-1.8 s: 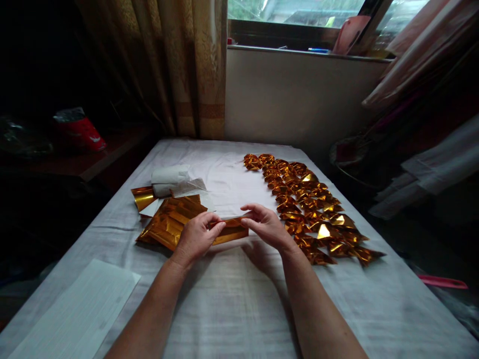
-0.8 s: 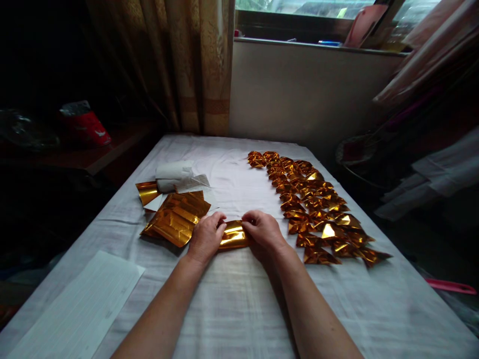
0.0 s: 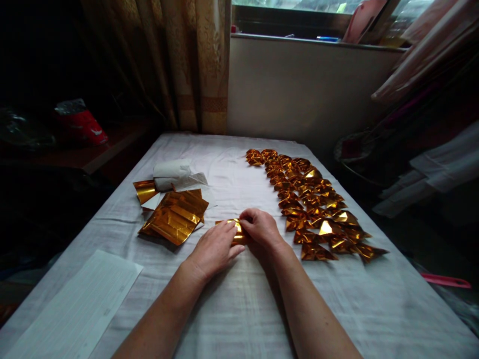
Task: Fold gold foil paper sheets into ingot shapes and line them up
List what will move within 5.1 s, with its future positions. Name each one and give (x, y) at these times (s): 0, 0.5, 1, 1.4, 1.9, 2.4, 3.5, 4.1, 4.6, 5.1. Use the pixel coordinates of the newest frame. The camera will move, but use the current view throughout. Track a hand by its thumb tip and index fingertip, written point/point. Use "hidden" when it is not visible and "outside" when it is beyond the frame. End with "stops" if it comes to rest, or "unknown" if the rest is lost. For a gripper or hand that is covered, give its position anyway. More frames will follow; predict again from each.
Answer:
gold foil paper sheet: (235, 231) (234, 232) (234, 233) (235, 232) (236, 232) (234, 234) (232, 233) (235, 233) (240, 237) (247, 243)
left hand: (243, 248)/(241, 236) (232, 229)/(239, 233) (230, 242)/(239, 232) (228, 247)/(239, 233) (226, 247)/(238, 233) (227, 245)/(232, 233) (222, 270)/(225, 252) (227, 239)/(220, 229) (229, 231)/(223, 215) (232, 238)/(225, 219)
right hand: (243, 221)/(239, 222) (240, 225)/(236, 226) (237, 238)/(237, 237) (236, 240)/(241, 236) (254, 237)/(249, 237) (240, 269)/(235, 246) (243, 268)/(239, 245) (246, 246)/(241, 238) (254, 242)/(249, 229) (262, 239)/(256, 238)

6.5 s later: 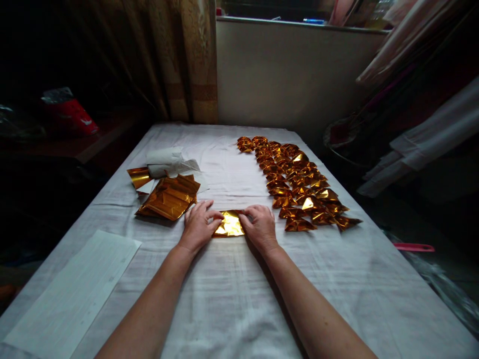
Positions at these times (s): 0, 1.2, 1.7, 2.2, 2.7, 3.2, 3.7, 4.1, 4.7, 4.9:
left hand: (217, 219)/(221, 220) (218, 220)/(221, 220) (217, 221)/(221, 220) (219, 221)/(222, 220) (219, 221)/(221, 220) (230, 228)/(222, 221) (212, 234)/(211, 220) (225, 240)/(225, 236) (225, 234)/(221, 236) (223, 229)/(220, 232)
right hand: (242, 214)/(241, 216) (215, 249)/(215, 237) (217, 256)/(215, 240) (233, 250)/(233, 241) (245, 244)/(245, 229) (232, 254)/(232, 231) (233, 253)/(233, 231) (236, 246)/(232, 232) (241, 231)/(239, 230) (244, 226)/(244, 229)

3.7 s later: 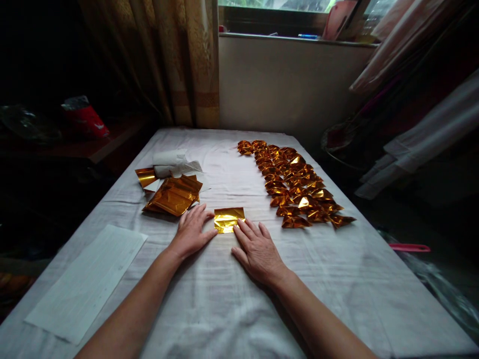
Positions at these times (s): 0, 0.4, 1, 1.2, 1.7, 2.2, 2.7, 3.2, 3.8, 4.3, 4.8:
left hand: (213, 230)/(212, 218) (225, 235)/(225, 231) (225, 229)/(222, 231) (224, 224)/(220, 228) (222, 220)/(219, 222) (230, 230)/(233, 223) (234, 239)/(236, 226) (230, 239)/(234, 226) (225, 239)/(229, 228) (220, 240)/(222, 229) (217, 238)/(222, 229)
right hand: (232, 247)/(232, 227) (235, 240)/(232, 228) (240, 227)/(238, 226) (243, 222)/(243, 226) (242, 217)/(246, 222) (242, 216)/(246, 222) (246, 219)/(241, 216) (239, 228)/(233, 221) (235, 238)/(231, 222) (236, 237)/(236, 219) (238, 241)/(237, 222)

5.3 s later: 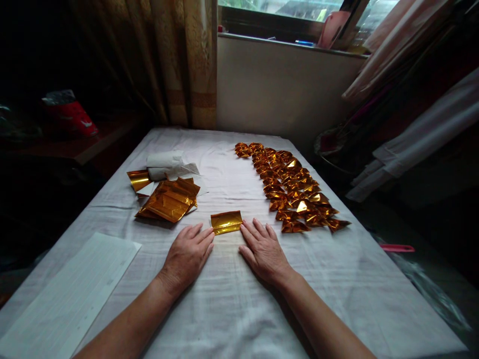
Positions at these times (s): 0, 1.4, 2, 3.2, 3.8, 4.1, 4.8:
gold foil paper sheet: (227, 222) (236, 222) (236, 225) (233, 228) (238, 231) (238, 240) (236, 240)
left hand: (211, 244)/(217, 236) (221, 235)/(229, 233) (223, 233)/(227, 220) (219, 226)/(221, 219) (220, 231)/(225, 231) (227, 233)/(226, 222) (224, 230)/(219, 222)
right hand: (241, 246)/(240, 227) (249, 227)/(249, 204) (248, 226)/(248, 207) (244, 245)/(237, 241) (251, 233)/(253, 217) (250, 227)/(248, 230) (249, 229)/(247, 235)

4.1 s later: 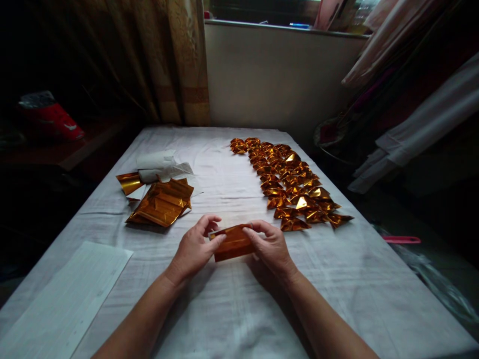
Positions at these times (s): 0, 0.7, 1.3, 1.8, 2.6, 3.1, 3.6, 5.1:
gold foil paper sheet: (234, 242) (230, 243) (225, 241) (221, 237) (218, 238) (219, 236) (216, 238) (224, 235)
left hand: (222, 236)/(220, 224) (218, 234)/(213, 225) (214, 232)/(210, 224) (209, 228)/(213, 219) (213, 229)/(217, 230) stops
right hand: (246, 228)/(244, 231) (244, 231)/(242, 237) (239, 228)/(239, 236) (232, 221)/(233, 225) (220, 231)/(226, 231) (220, 246)/(227, 241) (216, 251)/(213, 241) (204, 282)/(203, 255)

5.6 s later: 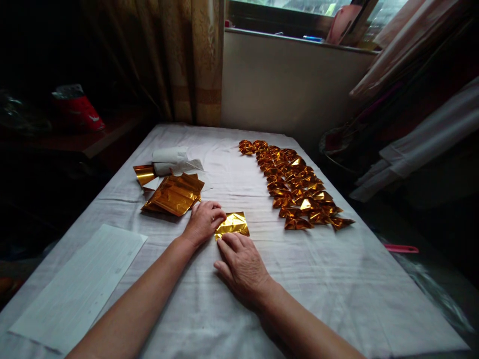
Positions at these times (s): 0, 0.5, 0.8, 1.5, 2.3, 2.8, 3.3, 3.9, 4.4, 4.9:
left hand: (223, 217)/(225, 219) (223, 217)/(225, 219) (224, 217)/(226, 219) (223, 217)/(226, 218) (229, 241)/(228, 234) (225, 230)/(222, 234) (222, 224)/(216, 229) (221, 225)/(216, 229) (220, 227)/(214, 229) (230, 229)/(236, 226)
right hand: (214, 263)/(216, 242) (229, 251)/(234, 235) (238, 249)/(244, 234) (226, 252)/(231, 229) (236, 244)/(237, 227) (246, 227)/(244, 227) (244, 220)/(247, 224) (242, 218)/(247, 223) (242, 219)/(248, 223) (243, 219)/(247, 219)

